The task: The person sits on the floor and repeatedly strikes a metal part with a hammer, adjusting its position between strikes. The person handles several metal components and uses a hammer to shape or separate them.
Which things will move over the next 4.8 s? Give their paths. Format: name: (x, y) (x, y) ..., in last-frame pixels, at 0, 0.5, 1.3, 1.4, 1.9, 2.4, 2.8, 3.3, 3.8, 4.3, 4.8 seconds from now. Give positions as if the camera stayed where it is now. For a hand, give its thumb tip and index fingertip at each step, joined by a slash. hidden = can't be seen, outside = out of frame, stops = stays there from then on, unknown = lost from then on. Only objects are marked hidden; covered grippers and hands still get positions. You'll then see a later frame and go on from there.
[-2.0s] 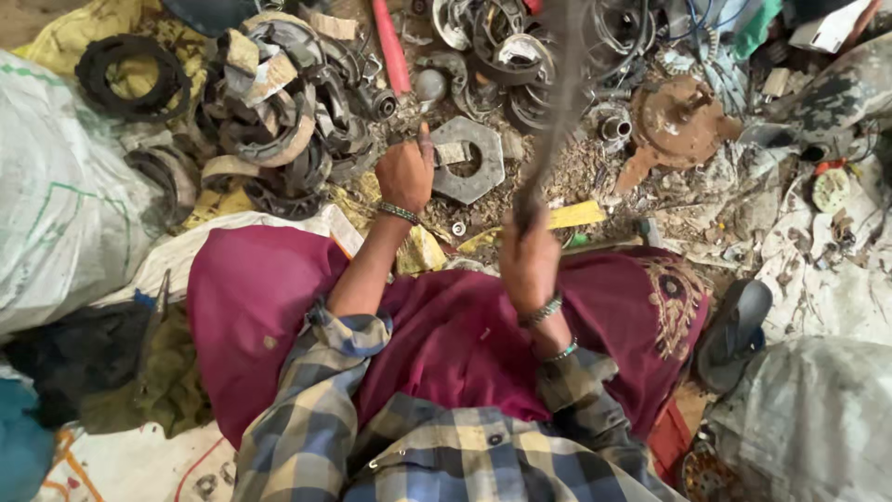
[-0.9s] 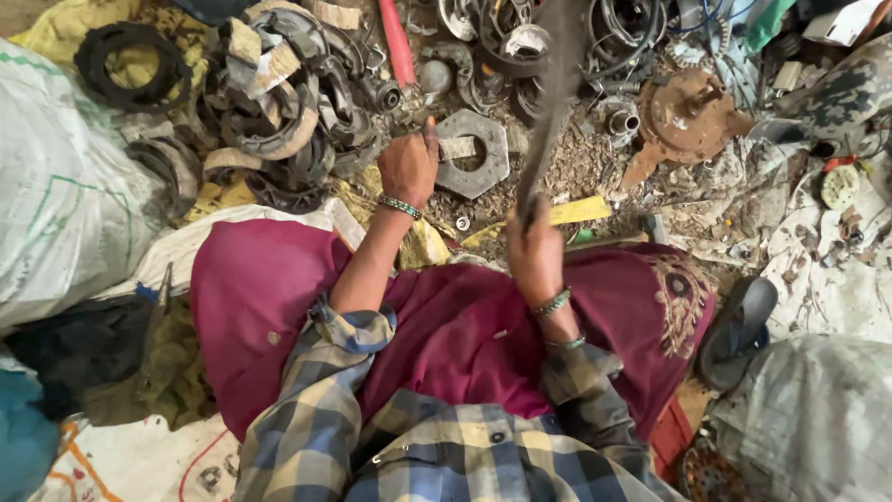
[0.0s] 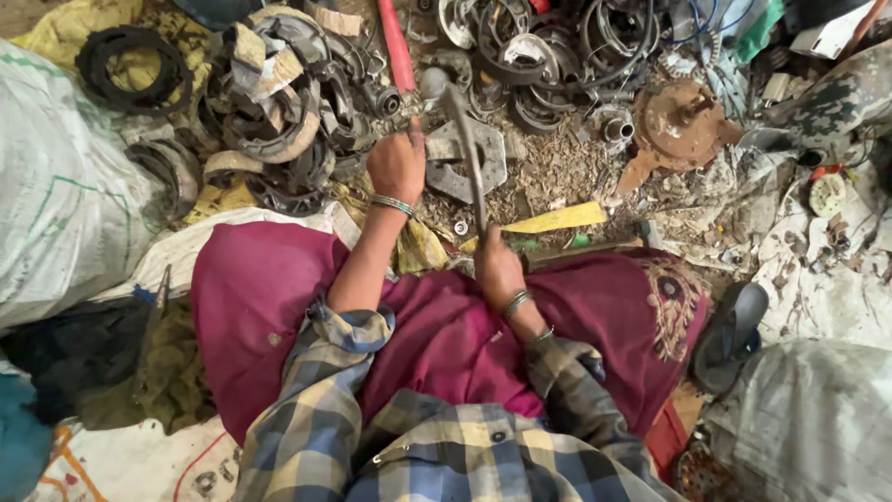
long curved metal blade: (468, 151) (575, 216) (522, 117) (655, 146) (569, 111) (485, 131) (497, 145) (669, 238) (751, 281) (741, 162) (598, 110)
right hand: (479, 237)/(488, 234) (497, 212)/(506, 207) (497, 231)/(516, 215) (542, 217)/(553, 209) (524, 222)/(536, 213) (482, 229)/(497, 214) (487, 222)/(499, 212) (529, 218)/(549, 204) (573, 231)/(589, 227) (560, 216)/(571, 207) (531, 221)/(542, 210)

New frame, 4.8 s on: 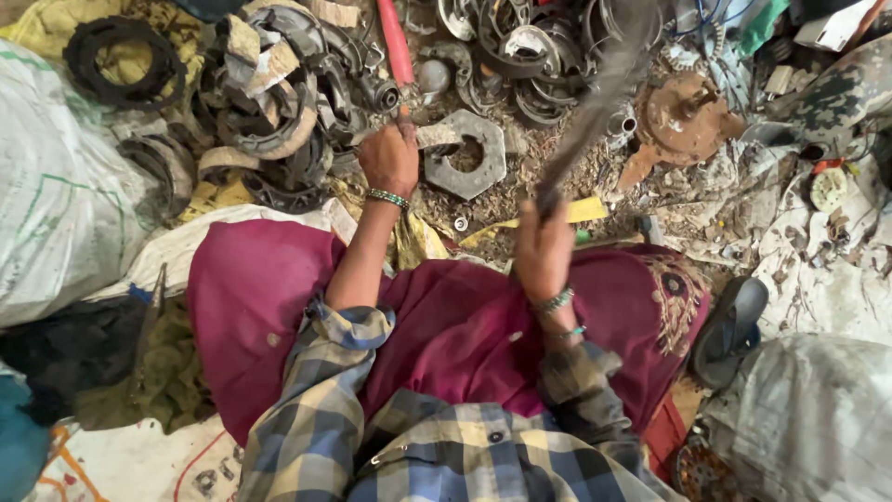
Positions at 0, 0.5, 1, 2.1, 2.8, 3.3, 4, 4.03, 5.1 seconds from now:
long curved metal blade: (599, 105) (489, 122) (498, 158) (477, 151) (508, 149) (486, 159) (492, 148) (491, 149) (454, 156)
curved metal brake shoe: (429, 137) (429, 138) (432, 144) (433, 139) (426, 138) (447, 155) (433, 147) (433, 148) (433, 155)
left hand: (408, 118)/(400, 141) (411, 119)/(404, 147) (412, 120)/(405, 144) (419, 122)/(410, 146) (405, 118)/(396, 144) (457, 156)/(442, 151) (420, 190)/(423, 191) (420, 191)/(423, 192) (425, 195)/(427, 194)
right hand: (530, 216)/(541, 205) (482, 231)/(495, 214) (481, 229)/(497, 213) (471, 230)/(482, 220) (479, 236)/(493, 227) (473, 232)/(486, 224) (473, 222)/(490, 205) (472, 224)/(488, 206) (470, 232)/(480, 217)

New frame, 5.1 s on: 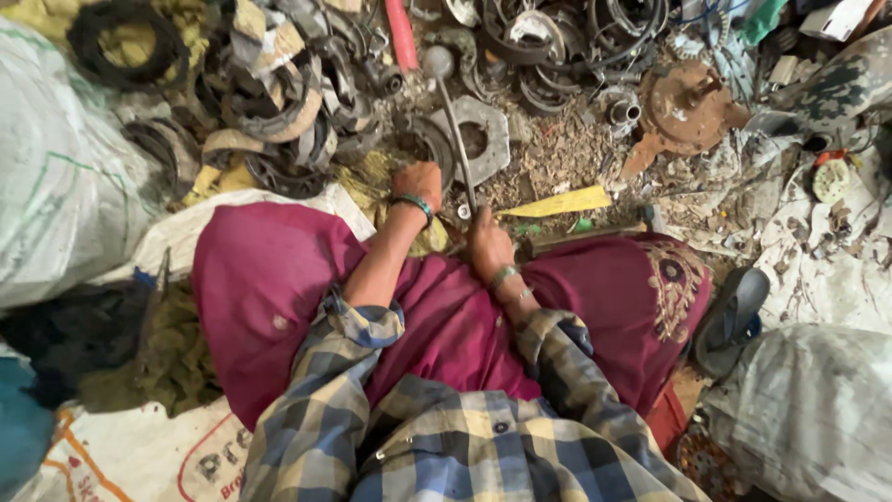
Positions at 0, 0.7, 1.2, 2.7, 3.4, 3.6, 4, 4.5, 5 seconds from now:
long curved metal blade: (459, 142) (520, 113) (497, 117) (484, 124) (495, 136) (499, 137) (488, 135) (491, 128) (489, 149)
left hand: (429, 182)/(431, 181) (425, 187)/(426, 183) (423, 177)/(423, 181) (424, 181)/(426, 181) (429, 182)/(421, 172) (443, 146)/(435, 143) (422, 115)/(426, 122) (395, 114)/(411, 115) (383, 107)/(397, 143)

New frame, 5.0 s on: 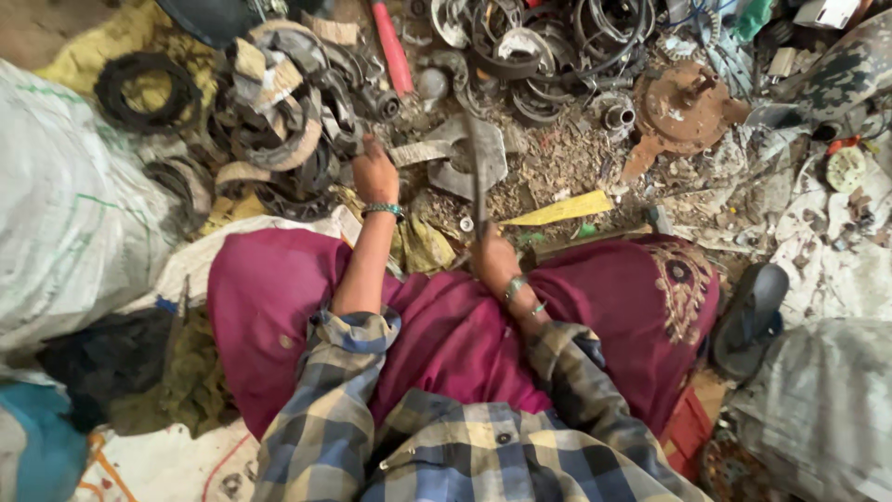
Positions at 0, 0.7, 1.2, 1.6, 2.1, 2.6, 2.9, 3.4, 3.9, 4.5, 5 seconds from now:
long curved metal blade: (477, 160) (493, 120) (499, 133) (448, 148) (451, 158) (478, 141) (460, 150) (466, 173) (470, 162) (466, 161) (452, 165)
curved metal brake shoe: (414, 153) (417, 156) (422, 157) (412, 149) (409, 152) (416, 151) (409, 148) (443, 145) (431, 173) stops
left hand: (370, 130)/(389, 163) (373, 131)/(387, 165) (380, 132)/(390, 163) (380, 126)/(388, 154) (375, 129)/(385, 162) (375, 132)/(384, 155) (365, 129)/(380, 162) (429, 133)/(425, 133) (397, 132)/(399, 148) (403, 140)/(384, 153) (408, 149)/(391, 142)
right hand: (473, 233)/(487, 213) (483, 229)/(499, 209) (482, 222)/(499, 203) (461, 232)/(477, 216) (471, 227)/(481, 214) (477, 223)/(488, 212) (471, 244)/(485, 221) (467, 243)/(476, 234) (467, 242)/(480, 223) stops

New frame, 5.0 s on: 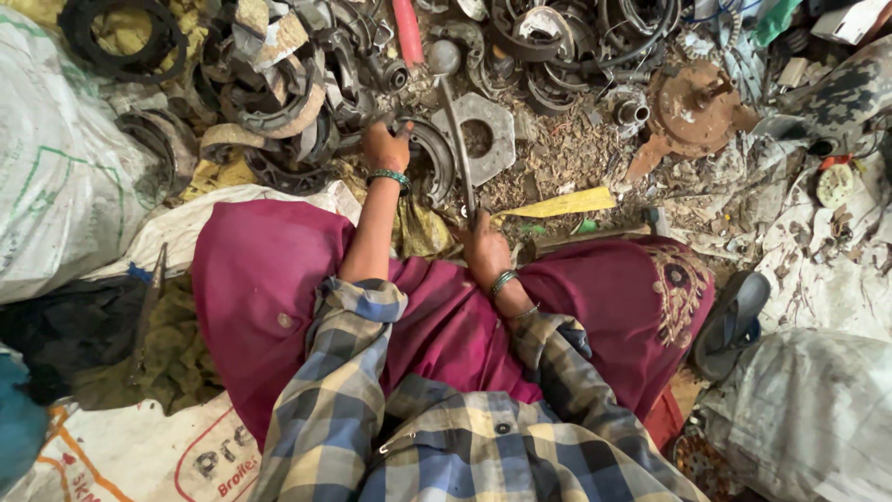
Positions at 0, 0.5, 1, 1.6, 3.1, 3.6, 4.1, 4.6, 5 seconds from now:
long curved metal blade: (459, 144) (468, 127) (483, 114) (486, 125) (504, 125) (484, 125) (461, 142) (635, 111) (593, 104)
curved metal brake shoe: (436, 151) (438, 147) (435, 146) (439, 147) (439, 87) (418, 125) (420, 143) (460, 136) (475, 126)
left hand: (413, 121)/(395, 112) (406, 125)/(399, 117) (407, 128)/(397, 124) (412, 125)/(402, 117) (408, 88)/(402, 74) (397, 153)/(390, 142) (401, 144)/(403, 150) (436, 153)/(436, 143) (461, 146)/(450, 121)
right hand: (464, 225)/(483, 206) (473, 219)/(489, 199) (476, 216)/(491, 205) (478, 215)/(492, 205) (481, 210)/(493, 204) (474, 214)/(488, 198) (485, 223)/(497, 217) (541, 203)/(554, 192) (542, 204)/(560, 192)

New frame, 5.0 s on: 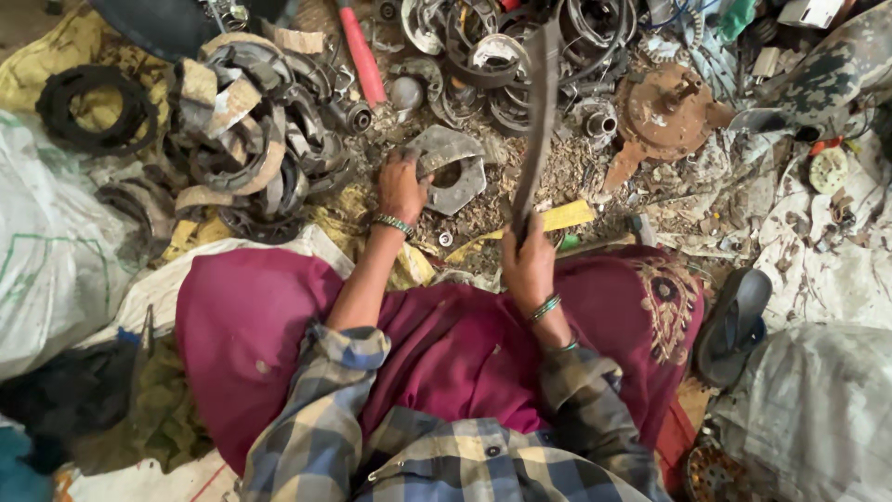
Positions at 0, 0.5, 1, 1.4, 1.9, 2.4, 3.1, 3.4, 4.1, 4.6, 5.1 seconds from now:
long curved metal blade: (542, 125) (486, 143) (710, 238) (603, 101) (547, 111) (532, 132) (578, 100) (487, 154) (548, 150) (521, 142) (489, 154)
left hand: (429, 177)/(416, 155) (430, 178)/(424, 158) (422, 164)/(427, 158) (427, 173)/(425, 159) (426, 165)/(424, 168) (430, 172)/(425, 170) (430, 163)/(427, 157) (429, 166)/(424, 171) (426, 162)/(422, 165) (426, 163)/(427, 168) (433, 164)/(425, 173)
right hand: (507, 226)/(524, 212) (496, 235)/(510, 219) (529, 230)/(543, 218) (534, 216)/(545, 207) (521, 216)/(539, 198) (517, 219)/(529, 211) (535, 212)/(550, 202) (505, 221)/(515, 216) (519, 219)/(531, 211) (505, 224)/(518, 217) (505, 229)/(515, 220)

